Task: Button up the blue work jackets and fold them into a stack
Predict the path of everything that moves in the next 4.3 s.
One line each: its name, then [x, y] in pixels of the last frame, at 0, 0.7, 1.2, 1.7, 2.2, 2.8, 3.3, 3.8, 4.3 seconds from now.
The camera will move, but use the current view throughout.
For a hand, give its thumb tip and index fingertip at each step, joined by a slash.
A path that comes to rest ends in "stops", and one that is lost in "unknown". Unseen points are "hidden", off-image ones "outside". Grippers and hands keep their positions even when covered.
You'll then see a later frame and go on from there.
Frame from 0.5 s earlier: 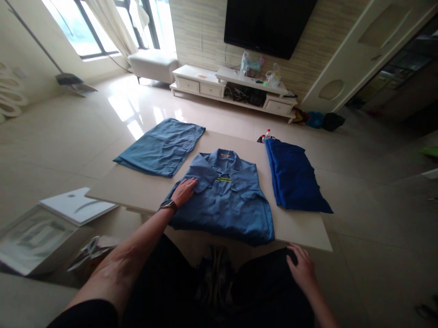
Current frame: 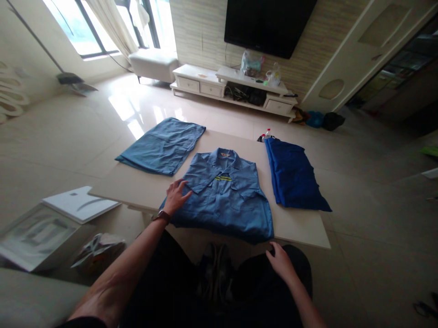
light blue work jacket with yellow stripes: [220, 197] [223, 207] [222, 223] [223, 222] [222, 184] [217, 197] [219, 209] [248, 225] [329, 139]
left hand: [188, 191]/[186, 184] [172, 210]/[171, 212] [159, 256]/[156, 255] unknown
right hand: [268, 249]/[267, 243] [271, 242]/[266, 237] [284, 258]/[285, 247] [315, 254]/[307, 250] [263, 181]/[265, 174] [262, 234]/[254, 218] [288, 231]/[278, 221] [363, 210]/[350, 209] [424, 166]/[415, 158]

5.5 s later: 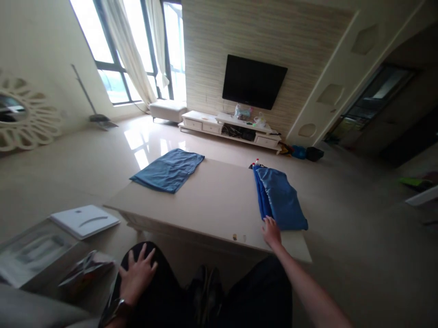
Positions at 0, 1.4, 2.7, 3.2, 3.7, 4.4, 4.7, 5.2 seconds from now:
light blue work jacket with yellow stripes: [169, 169] [179, 176] hidden hidden [193, 239] [221, 154] [209, 209] [162, 292]
left hand: [153, 264]/[153, 251] [184, 210]/[187, 209] unknown
right hand: [264, 227]/[263, 220] [248, 240]/[247, 228] unknown

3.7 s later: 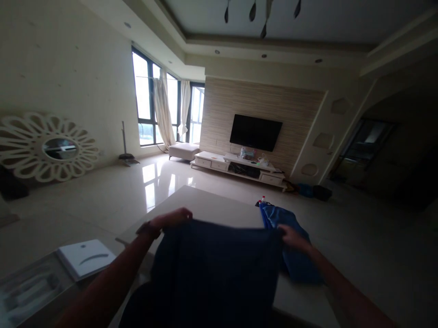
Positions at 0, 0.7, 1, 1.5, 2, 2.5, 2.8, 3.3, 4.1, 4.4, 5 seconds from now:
light blue work jacket with yellow stripes: [212, 273] [234, 194] [223, 245] [197, 311] [233, 169] [228, 197] [224, 242] [227, 243] [226, 255] stops
left hand: [191, 218]/[189, 219] [192, 206]/[196, 206] [188, 257]/[185, 262] [127, 268]/[129, 268] [182, 142]/[185, 143] [193, 206]/[198, 204] [185, 270]/[191, 266] [203, 277]/[204, 277] [220, 313]/[219, 321] [222, 313]/[216, 322] [223, 320]/[217, 323]
right hand: [283, 221]/[284, 219] [279, 227]/[274, 221] [274, 290]/[272, 284] unknown

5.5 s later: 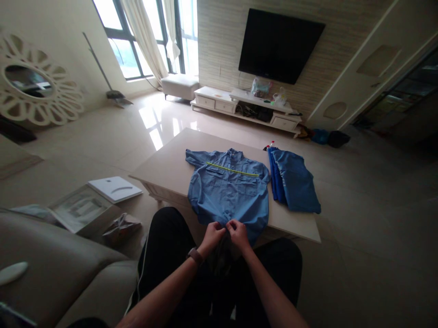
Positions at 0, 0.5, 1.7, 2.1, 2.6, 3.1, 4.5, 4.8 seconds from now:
left hand: [225, 230]/[221, 232] [215, 229]/[212, 229] [230, 220]/[231, 220] [232, 223]/[234, 228] [227, 225]/[230, 231] [227, 225]/[230, 231] [229, 220]/[233, 220] [216, 224]/[216, 224]
right hand: [228, 223]/[228, 227] [253, 218]/[252, 224] [232, 226]/[234, 221] [237, 220]/[236, 222] [234, 219]/[234, 222] [236, 221]/[238, 224] [237, 219]/[240, 225] [248, 221]/[248, 224]

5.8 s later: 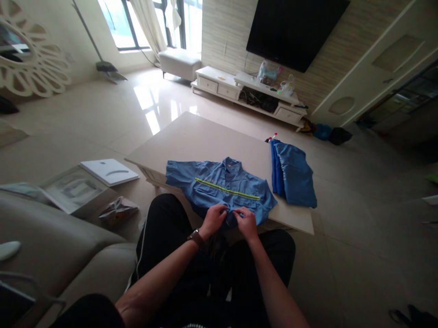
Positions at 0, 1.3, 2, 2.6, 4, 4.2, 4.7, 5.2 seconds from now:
light blue work jacket with yellow stripes: [226, 194] [226, 194] [228, 203] [234, 209] [245, 228] [252, 235] [245, 232] [239, 234]
left hand: [225, 212]/[229, 210] [225, 211]/[229, 214] [227, 208]/[228, 206] [232, 214]/[235, 217] [222, 234]/[218, 233] unknown
right hand: [234, 212]/[232, 213] [240, 209]/[239, 208] [249, 209]/[248, 215] [238, 215]/[239, 217] [290, 211]/[291, 221] [292, 221]/[293, 234] [259, 231]/[263, 220] [249, 223]/[252, 227]

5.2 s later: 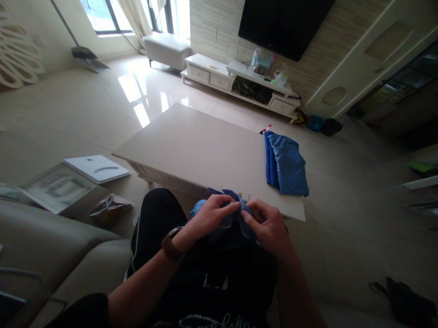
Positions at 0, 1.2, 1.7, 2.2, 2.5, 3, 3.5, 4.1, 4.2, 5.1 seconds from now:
light blue work jacket with yellow stripes: [233, 223] [242, 208] [251, 218] [252, 229] [240, 225] [215, 191] [224, 201] [211, 153] [212, 153] [215, 158]
right hand: [242, 212]/[245, 216] [341, 198]/[345, 200] unknown

